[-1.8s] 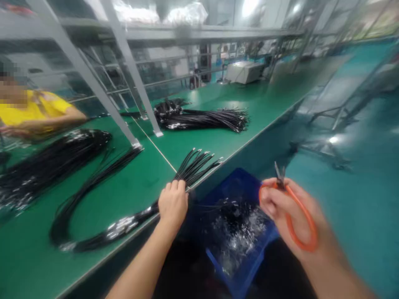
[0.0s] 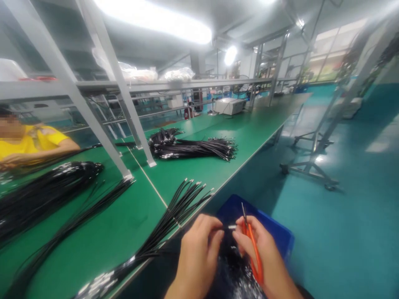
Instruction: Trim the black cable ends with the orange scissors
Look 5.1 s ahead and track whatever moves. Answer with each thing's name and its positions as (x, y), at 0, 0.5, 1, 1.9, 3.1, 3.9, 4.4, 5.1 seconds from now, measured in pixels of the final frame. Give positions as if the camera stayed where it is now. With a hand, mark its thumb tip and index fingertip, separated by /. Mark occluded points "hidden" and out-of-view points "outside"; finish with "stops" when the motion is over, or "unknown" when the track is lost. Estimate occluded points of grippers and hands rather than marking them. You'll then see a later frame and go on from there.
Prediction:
orange scissors: (251, 243) (252, 249) (263, 251) (262, 250) (243, 251) (242, 248) (241, 247) (244, 253)
black cable: (171, 248) (172, 252) (187, 260) (192, 257) (171, 254) (163, 253) (167, 252) (162, 254)
left hand: (243, 229)/(249, 229) (253, 246)/(253, 253) (198, 208)/(198, 208) (195, 213)/(194, 213) (254, 245)/(249, 251) (242, 237)/(241, 237) (247, 247)/(248, 249) (248, 246)/(241, 254)
right hand: (258, 228)/(263, 225) (257, 232)/(265, 227) (262, 230)/(270, 229) (264, 229)/(271, 225) (253, 238)/(258, 235) (253, 235)/(258, 231) (252, 235)/(255, 232) (250, 237)/(255, 231)

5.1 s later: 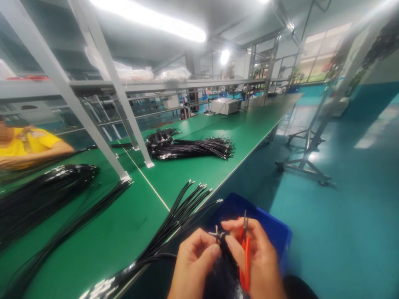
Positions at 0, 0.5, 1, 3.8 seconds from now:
orange scissors: (246, 251) (238, 258) (229, 258) hidden
left hand: (249, 244)/(243, 252) (243, 239)/(241, 244) (242, 240)/(241, 242) unknown
right hand: (251, 235)/(256, 229) (252, 248)/(252, 239) (239, 259)/(243, 257) unknown

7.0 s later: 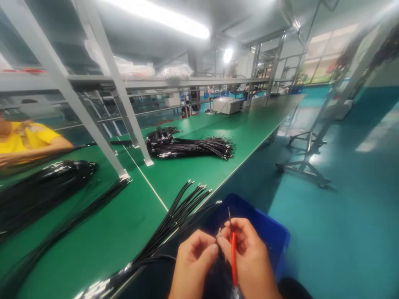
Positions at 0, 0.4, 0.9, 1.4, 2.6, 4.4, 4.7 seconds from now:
orange scissors: (234, 248) (224, 256) (239, 269) (237, 262) (258, 248) (288, 256) (279, 253)
black cable: (163, 257) (155, 257) (147, 265) (146, 264) (166, 258) hidden hidden
black cable: hidden hidden hidden hidden hidden (164, 276) (157, 271)
left hand: (248, 246)/(244, 251) (239, 240)/(238, 247) (231, 242)/(230, 251) (233, 245)/(234, 250) (243, 248)/(245, 256) (265, 260)/(267, 263) (256, 254)/(258, 258)
right hand: (245, 234)/(253, 228) (249, 250)/(244, 243) (259, 276)/(245, 272) (251, 261)/(240, 261) (262, 235)/(268, 225) (283, 254)/(285, 240) unknown

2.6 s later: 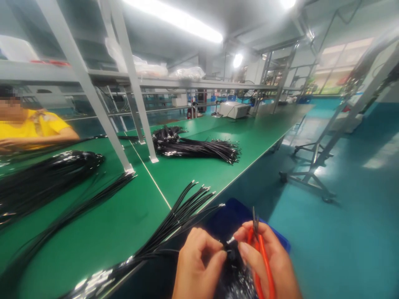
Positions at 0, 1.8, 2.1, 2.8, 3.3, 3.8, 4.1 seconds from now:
orange scissors: (259, 251) (289, 262) (280, 259) (260, 250) (244, 258) (245, 254) (244, 249)
black cable: hidden (163, 270) (158, 264) (169, 254) (164, 254) (161, 257) (159, 256)
left hand: (243, 250)/(245, 258) (265, 264)/(268, 267) (257, 257)/(258, 261) (255, 262)/(251, 271) (254, 251)/(250, 261) (249, 244)/(243, 251) (238, 242)/(245, 235)
right hand: (264, 239)/(270, 230) (284, 259)/(286, 247) unknown

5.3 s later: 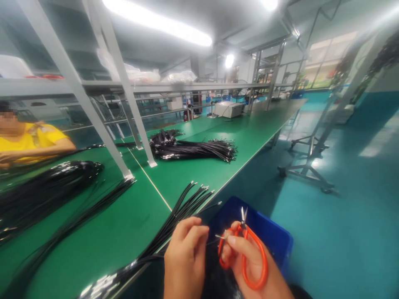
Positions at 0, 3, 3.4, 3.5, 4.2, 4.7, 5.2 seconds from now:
orange scissors: (245, 248) (237, 260) (248, 261) (256, 248) (252, 251) (250, 262) (245, 270)
black cable: (156, 257) (167, 252) (173, 252) (174, 253) (175, 254) (166, 254) (165, 256)
left hand: (234, 237)/(241, 235) (244, 240)/(247, 244) (246, 239)/(250, 244) (248, 241)/(250, 247) (251, 244)/(250, 253) (251, 244)/(245, 249) (248, 240)/(243, 247)
right hand: (255, 235)/(258, 229) (245, 265)/(253, 260) (260, 266)/(266, 246) (261, 254)/(269, 240) (257, 245)/(268, 237) (267, 268)/(257, 268) (255, 284)/(263, 268)

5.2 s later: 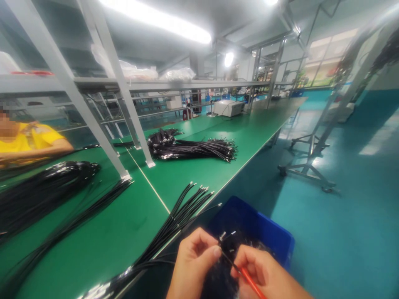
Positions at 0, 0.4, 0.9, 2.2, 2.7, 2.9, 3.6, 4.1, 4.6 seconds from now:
orange scissors: (246, 277) (278, 254) (274, 257) (260, 248) (252, 251) (251, 252) stops
black cable: (161, 262) (155, 277) hidden hidden hidden hidden hidden hidden hidden
black cable: hidden hidden (144, 261) (178, 255) (175, 257) (173, 256) (165, 261) (161, 259) (160, 260)
left hand: (249, 244)/(243, 251) (246, 286)/(242, 277) (196, 238)/(200, 238) (256, 247)/(258, 256) (257, 248)/(256, 258) (259, 245)/(256, 248) (256, 237)/(251, 250) (243, 236)/(247, 232) (248, 233)/(250, 233)
right hand: (256, 292)/(264, 274) (283, 247)/(277, 240) (282, 246)/(274, 237) (269, 238)/(273, 229) (266, 242)/(266, 234) (262, 242)/(266, 234) (263, 245)/(262, 240) (263, 239)/(261, 233) (264, 243)/(261, 236)

